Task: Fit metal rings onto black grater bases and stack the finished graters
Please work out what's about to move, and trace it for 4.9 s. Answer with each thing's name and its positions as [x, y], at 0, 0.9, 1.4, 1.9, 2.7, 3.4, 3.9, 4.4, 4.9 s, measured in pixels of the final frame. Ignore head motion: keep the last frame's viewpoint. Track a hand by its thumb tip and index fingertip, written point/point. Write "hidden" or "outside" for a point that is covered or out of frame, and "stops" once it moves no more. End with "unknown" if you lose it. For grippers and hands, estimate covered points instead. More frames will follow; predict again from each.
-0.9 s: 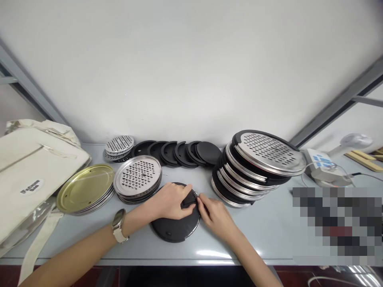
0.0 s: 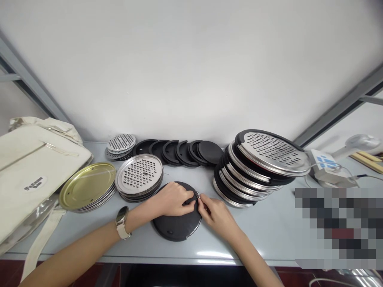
right hand: [200, 202]/[203, 211] [201, 199]/[203, 208] [202, 200]/[208, 213] [202, 202]/[207, 214] [206, 197]/[210, 206] [201, 199]/[207, 211] [205, 197]/[202, 203] [199, 198]/[198, 196] [199, 200]/[196, 199]

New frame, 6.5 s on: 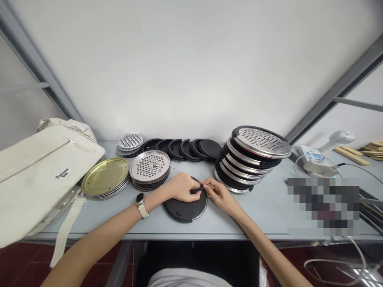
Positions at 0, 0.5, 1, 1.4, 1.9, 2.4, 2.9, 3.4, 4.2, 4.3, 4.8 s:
small metal ring: [202, 184] [202, 185] [202, 184] [203, 184] [203, 185] [203, 186] [203, 185] [206, 186] [213, 192] stops
right hand: [205, 186]/[203, 189] [205, 188]/[201, 186] [206, 188]/[203, 189] [206, 188]/[204, 189] [205, 186]/[206, 192] [204, 187]/[206, 192] [206, 187]/[206, 192] [209, 189]/[208, 192] [215, 196]/[213, 191] stops

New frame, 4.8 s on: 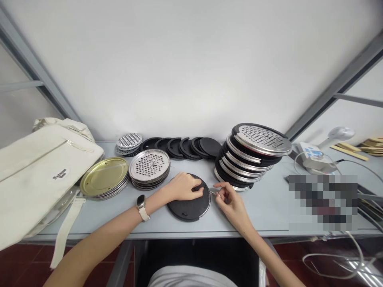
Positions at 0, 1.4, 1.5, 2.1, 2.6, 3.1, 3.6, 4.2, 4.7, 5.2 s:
small metal ring: [214, 190] [207, 180] [208, 181] [206, 182] [209, 182] [205, 183] [205, 185] stops
left hand: [202, 189]/[194, 190] [202, 179]/[198, 182] [202, 180]/[198, 182] [202, 181]/[199, 183] [202, 190]/[193, 189] [202, 190]/[194, 191] [202, 191]/[193, 191] [202, 192]/[193, 191] [202, 192]/[193, 191] [200, 187]/[192, 188]
right hand: [217, 195]/[216, 188] [220, 178]/[216, 174] [220, 178]/[216, 174] [207, 187]/[206, 189] [210, 181]/[214, 193] [208, 183]/[209, 194] [208, 185]/[208, 195] [208, 189]/[209, 196] stops

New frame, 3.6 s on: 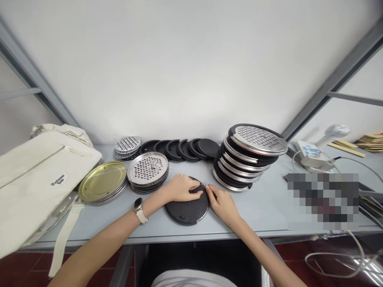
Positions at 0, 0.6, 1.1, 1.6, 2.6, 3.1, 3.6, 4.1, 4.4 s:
right hand: [207, 187]/[207, 197] [207, 191]/[208, 198] stops

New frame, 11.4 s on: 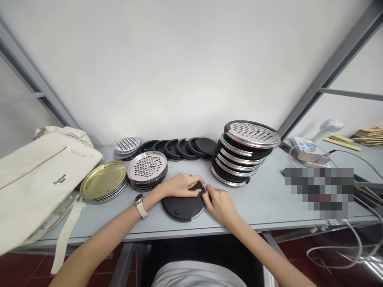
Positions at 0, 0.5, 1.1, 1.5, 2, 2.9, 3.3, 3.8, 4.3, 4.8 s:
left hand: [198, 191]/[203, 185] [199, 191]/[203, 185] [198, 191]/[203, 185] [199, 191]/[203, 186] [199, 191]/[203, 186] [198, 191]/[204, 185] [199, 191]/[205, 185] [198, 190]/[204, 186] [199, 188]/[203, 183] [201, 181]/[200, 183]
right hand: [206, 191]/[207, 195] [205, 190]/[206, 195] [205, 191]/[205, 195] [204, 192]/[206, 196] [204, 192]/[205, 196] [204, 190]/[204, 195] [204, 190]/[205, 196] [204, 190]/[205, 196] [206, 188]/[207, 192] [205, 187]/[205, 185]

